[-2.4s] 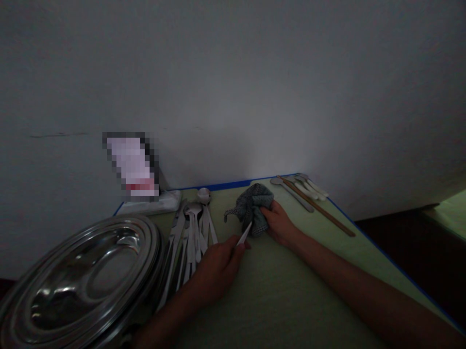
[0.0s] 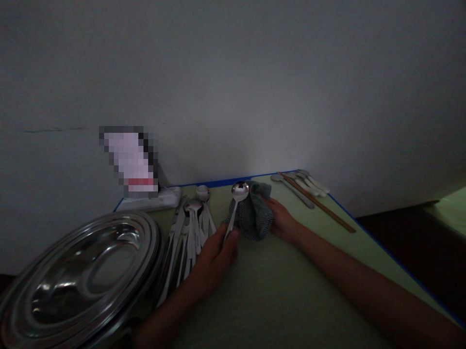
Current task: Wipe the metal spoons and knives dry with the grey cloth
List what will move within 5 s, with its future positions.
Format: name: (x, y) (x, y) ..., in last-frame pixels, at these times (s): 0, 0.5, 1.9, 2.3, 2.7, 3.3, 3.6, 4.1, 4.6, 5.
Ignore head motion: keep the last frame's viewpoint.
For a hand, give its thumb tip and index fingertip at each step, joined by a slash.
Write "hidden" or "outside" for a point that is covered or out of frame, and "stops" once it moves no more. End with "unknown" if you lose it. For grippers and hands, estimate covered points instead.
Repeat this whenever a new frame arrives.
grey checked cloth: (254, 212) (248, 208) (254, 207) (254, 207) (259, 202) (251, 203) stops
round-bowled metal spoon: (233, 216) (243, 226) (244, 230) (246, 229) (242, 218) (247, 227) (247, 228) stops
left hand: (238, 231)/(237, 244) (239, 236)/(249, 245) (237, 235)/(233, 265) (242, 238)/(238, 264) (239, 233)/(238, 254) (247, 244)/(248, 258) (249, 245)/(248, 261) stops
right hand: (257, 196)/(251, 198) (252, 204)/(250, 203) (256, 200)/(251, 198) (252, 205)/(249, 200) (261, 191)/(256, 192) (255, 203)/(253, 199) stops

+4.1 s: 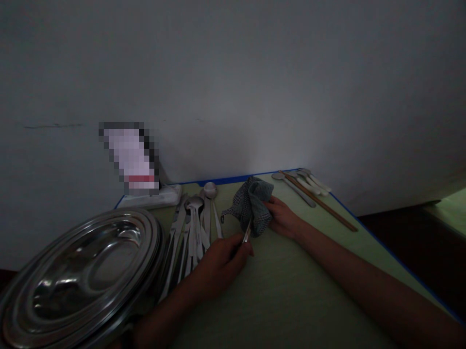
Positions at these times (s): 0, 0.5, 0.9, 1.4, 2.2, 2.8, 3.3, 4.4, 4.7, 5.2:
grey checked cloth: (252, 204) (252, 204) (252, 205) (252, 204) (252, 205) (253, 204) (255, 202) (257, 204) (258, 204) (262, 204)
round-bowled metal spoon: (248, 228) (249, 228) (249, 229) (249, 229) (249, 229) (249, 229) (243, 217) (245, 221) (243, 222) (245, 218)
left hand: (251, 244)/(249, 260) (251, 245)/(249, 261) (251, 245)/(248, 261) (251, 245)/(248, 261) (251, 247)/(247, 263) (251, 246)/(249, 261) (233, 224)/(241, 241) (239, 228)/(238, 253) (227, 224)/(231, 250) (229, 229)/(225, 249)
right hand: (255, 202)/(253, 198) (255, 203)/(251, 198) (255, 203)/(251, 199) (255, 203)/(251, 198) (254, 203)/(250, 199) (258, 194)/(251, 194) (257, 199)/(253, 196) (257, 199)/(254, 196) (259, 198)/(255, 196) (270, 182)/(253, 189)

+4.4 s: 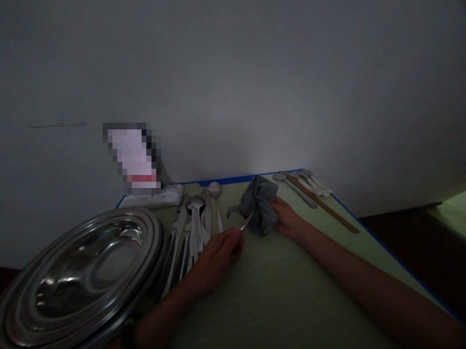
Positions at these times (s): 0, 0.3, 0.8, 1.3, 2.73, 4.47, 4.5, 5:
left hand: (240, 228)/(239, 253) (228, 224)/(233, 250) (230, 229)/(226, 249) (242, 231)/(242, 250) (236, 253)/(244, 254) (235, 250)/(236, 265) stops
right hand: (259, 199)/(256, 196) (260, 198)/(257, 196) (272, 182)/(254, 189) (258, 199)/(255, 197) (261, 192)/(254, 192) stops

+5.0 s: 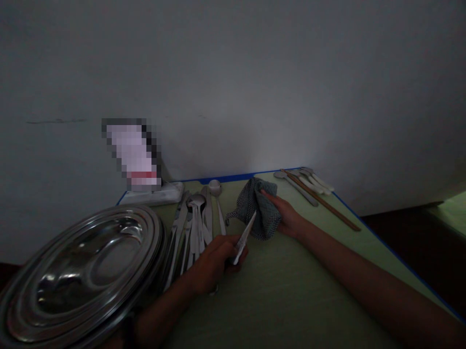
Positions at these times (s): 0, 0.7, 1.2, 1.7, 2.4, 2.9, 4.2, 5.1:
grey checked cloth: (258, 207) (259, 207) (258, 207) (258, 207) (258, 207) (263, 207) (259, 203) (246, 200)
round-bowled metal spoon: (250, 225) (250, 225) (249, 225) (249, 225) (250, 226) (251, 225) (248, 223) (231, 211)
right hand: (259, 192)/(255, 192) (260, 192)/(255, 192) (260, 192)/(255, 193) (260, 192)/(256, 193) (259, 193)/(256, 193) (268, 185)/(258, 195) (263, 186)/(253, 191) (250, 187)/(242, 186)

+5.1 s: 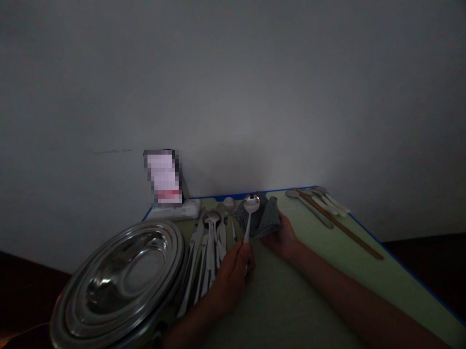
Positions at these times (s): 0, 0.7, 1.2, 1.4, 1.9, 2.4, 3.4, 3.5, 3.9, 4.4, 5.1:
grey checked cloth: (261, 218) (257, 221) (257, 221) (255, 220) (258, 224) (258, 224) (254, 226) (259, 223) stops
round-bowled metal spoon: (248, 229) (255, 235) (254, 235) (253, 240) (254, 245) (253, 245) (250, 241) (252, 240) stops
left hand: (251, 244)/(252, 263) (258, 251)/(258, 268) (258, 249)/(257, 271) (256, 250)/(254, 280) (257, 250)/(255, 282) (257, 252)/(254, 282) (255, 246)/(253, 273) (257, 248)/(254, 276) stops
right hand: (264, 206)/(257, 204) (266, 204)/(254, 206) (265, 203)/(254, 208) (259, 209)/(253, 212) (256, 212)/(255, 213) (254, 217)/(256, 212) (256, 216)/(252, 214) (265, 204)/(253, 208) (268, 204)/(259, 208) (261, 212)/(256, 212) (264, 204)/(252, 208)

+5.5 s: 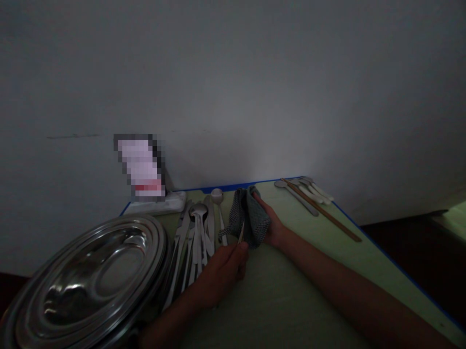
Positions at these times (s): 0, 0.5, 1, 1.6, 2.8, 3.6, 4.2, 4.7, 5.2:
grey checked cloth: (249, 216) (251, 216) (252, 214) (253, 211) (258, 205) (260, 208) (262, 209) (254, 215) (284, 241)
round-bowled metal spoon: (242, 233) (242, 233) (242, 233) (247, 234) (248, 226) (252, 228) (257, 222) (244, 201) (264, 239)
left hand: (246, 242)/(242, 271) (246, 241)/(243, 271) (247, 242)/(244, 271) (247, 248)/(246, 277) (248, 241)/(246, 270) (250, 245)/(250, 270) (249, 244)/(253, 258) (251, 246)/(248, 252) (230, 227)/(249, 233)

